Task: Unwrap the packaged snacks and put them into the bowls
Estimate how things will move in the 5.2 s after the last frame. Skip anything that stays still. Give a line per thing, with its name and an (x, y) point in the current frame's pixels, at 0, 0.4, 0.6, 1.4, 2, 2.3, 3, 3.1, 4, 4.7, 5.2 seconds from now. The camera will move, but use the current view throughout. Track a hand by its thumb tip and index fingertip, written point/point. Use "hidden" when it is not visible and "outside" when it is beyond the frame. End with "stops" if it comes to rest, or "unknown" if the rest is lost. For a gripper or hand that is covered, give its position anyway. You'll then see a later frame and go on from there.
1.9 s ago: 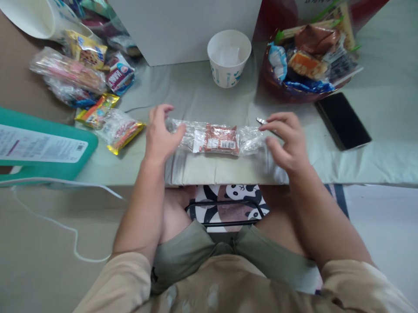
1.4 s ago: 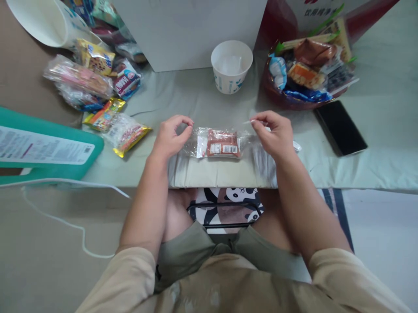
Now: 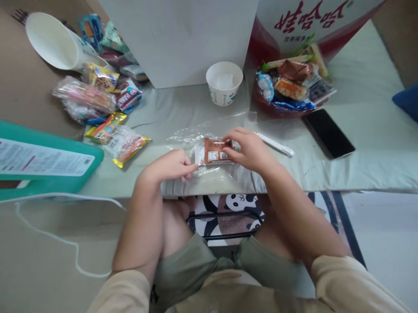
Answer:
clear plastic wrap: (212, 158) (213, 167) (210, 168) (215, 163) (217, 161) (210, 156) (215, 160) (214, 159) (216, 156) (211, 154) (218, 154)
reddish-brown snack packet: (217, 151) (216, 151) (217, 150) (349, 76) (314, 92) stops
white snack packet: (200, 155) (200, 155) (200, 155) (200, 155) (200, 155) (209, 149) (385, 22) (323, 53) (312, 74) stops
left hand: (199, 167)/(187, 181) (190, 155)/(196, 146) (191, 157)/(195, 144) (197, 155)/(196, 136) (198, 156)/(195, 140) (197, 154)/(195, 140) (198, 153)/(195, 140) (197, 152)/(195, 140) (198, 152)/(195, 140) (185, 154)/(188, 149) (200, 189)/(209, 161)
right hand: (225, 149)/(222, 146) (220, 162)/(207, 144) (219, 160)/(209, 142) (341, 87)/(341, 77) (257, 126)/(255, 121) (212, 163)/(206, 148) (379, 37)/(376, 18) (332, 58)/(330, 53) (273, 126)/(268, 121) (233, 173)/(228, 160) (249, 150)/(251, 154)

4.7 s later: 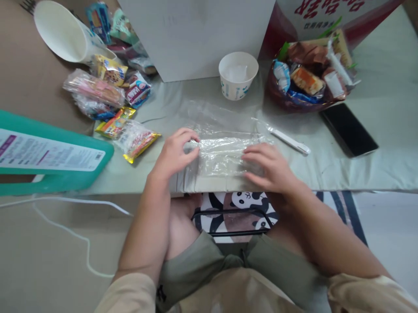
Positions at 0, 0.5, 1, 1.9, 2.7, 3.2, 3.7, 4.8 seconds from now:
clear plastic wrap: (223, 150) (230, 150) (231, 136) (220, 132) (229, 157) (224, 158) (240, 143) (240, 146)
left hand: (197, 149)/(199, 145) (212, 185)/(220, 157) (203, 137)/(206, 143) (183, 127)/(187, 140) (198, 150)/(199, 131) (187, 129)/(187, 114) (231, 142)/(235, 139) (224, 135)/(224, 134)
right hand: (246, 169)/(241, 156) (265, 146)/(266, 150) (278, 151)/(259, 139) (263, 134)/(255, 147) (264, 159)/(274, 130) (228, 159)/(236, 160) (248, 144)/(244, 143) (259, 140)/(254, 139)

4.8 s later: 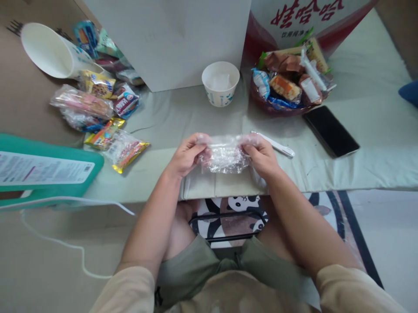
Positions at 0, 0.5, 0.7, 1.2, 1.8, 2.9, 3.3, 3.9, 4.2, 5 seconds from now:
clear plastic wrap: (225, 154) (227, 142) (238, 148) hidden hidden hidden hidden hidden hidden hidden
reddish-brown snack packet: (311, 90) (311, 90) (311, 90) (311, 90) (301, 89) hidden hidden hidden hidden hidden
white snack packet: (313, 71) (313, 71) (313, 71) (313, 71) (307, 66) (417, 24) hidden hidden hidden hidden
red bowl of snacks: (289, 84) (289, 84) (289, 84) (289, 84) (290, 80) (396, 34) hidden hidden hidden hidden
small blue snack packet: (86, 37) (86, 37) (86, 37) (86, 37) (86, 37) (86, 37) (86, 37) (86, 37) (86, 37) (65, 2)
left hand: (207, 144)/(209, 143) (199, 140)/(195, 135) (243, 158)/(235, 137) (223, 86)/(226, 85) (281, 110)/(295, 68) (333, 108)/(366, 80) (319, 102)/(323, 94) (175, 135)/(174, 138) (143, 138)/(147, 146) (133, 133)/(137, 146)
right hand: (243, 147)/(239, 146) (238, 148)/(243, 146) (244, 148)/(248, 147) (270, 111)/(263, 114) (321, 89)/(317, 95) (392, 51)/(387, 49) unknown

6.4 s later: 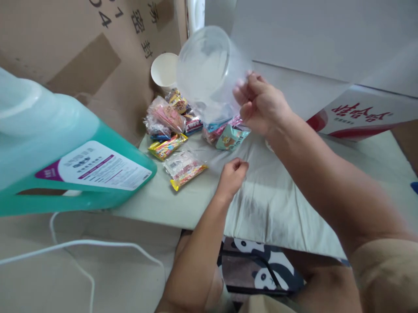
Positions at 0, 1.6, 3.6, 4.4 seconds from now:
clear plastic bowl: (209, 74) (339, 159) stops
white utility knife: hidden hidden (308, 188) (334, 197)
green and brown snack packets: (231, 137) (285, 200) (281, 181) (290, 199)
clear plastic wrap: hidden (291, 196) (284, 185) (269, 193)
left hand: (247, 164)/(245, 171) (271, 204)/(263, 181) (285, 187)/(272, 174) (249, 176)/(250, 173)

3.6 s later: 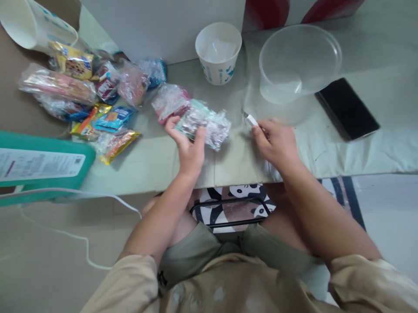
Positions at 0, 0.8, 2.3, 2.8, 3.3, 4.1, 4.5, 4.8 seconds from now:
white utility knife: (253, 122) (287, 122) stops
green and brown snack packets: (199, 123) (225, 142) (219, 145) (250, 131) (285, 77) (289, 80) stops
clear plastic wrap: (210, 127) (201, 142) (208, 160) (211, 154) (227, 154) (215, 153) (212, 158) (218, 158)
left hand: (211, 130)/(191, 119) (176, 131)/(176, 127) (192, 129)/(202, 134) (185, 130)/(191, 129) (189, 135)/(188, 142) (186, 135)/(183, 133) (176, 137)/(162, 141) (190, 140)/(184, 138)
right hand: (249, 129)/(248, 135) (253, 142)/(250, 140) (220, 161)/(217, 139) (249, 133)/(250, 119) (262, 89)/(270, 68) (243, 148)/(245, 132) (240, 133)/(249, 107) (254, 138)/(261, 110)

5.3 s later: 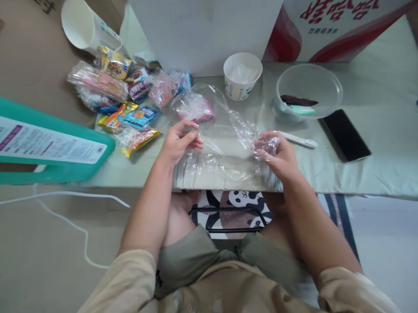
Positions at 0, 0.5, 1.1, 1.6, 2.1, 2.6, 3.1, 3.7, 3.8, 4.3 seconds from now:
clear plastic wrap: (221, 137) (227, 146) (232, 148) (234, 144) (239, 182) (238, 144) (241, 138) (238, 147) (235, 148) (238, 150)
left hand: (201, 136)/(198, 131) (191, 135)/(190, 139) (203, 138)/(200, 130) (204, 141)/(202, 123) (213, 162)/(221, 140) (228, 136)/(234, 138) (221, 140)/(221, 138) (224, 146)/(220, 140) (226, 146)/(219, 130) (223, 141)/(221, 140)
right hand: (255, 149)/(261, 141) (281, 139)/(272, 151) (264, 148)/(273, 130) (264, 147)/(269, 131) (241, 168)/(236, 151) (242, 140)/(248, 140) (255, 142)/(254, 146) (249, 137)/(260, 121) (246, 139)/(257, 122) (253, 143)/(250, 140)

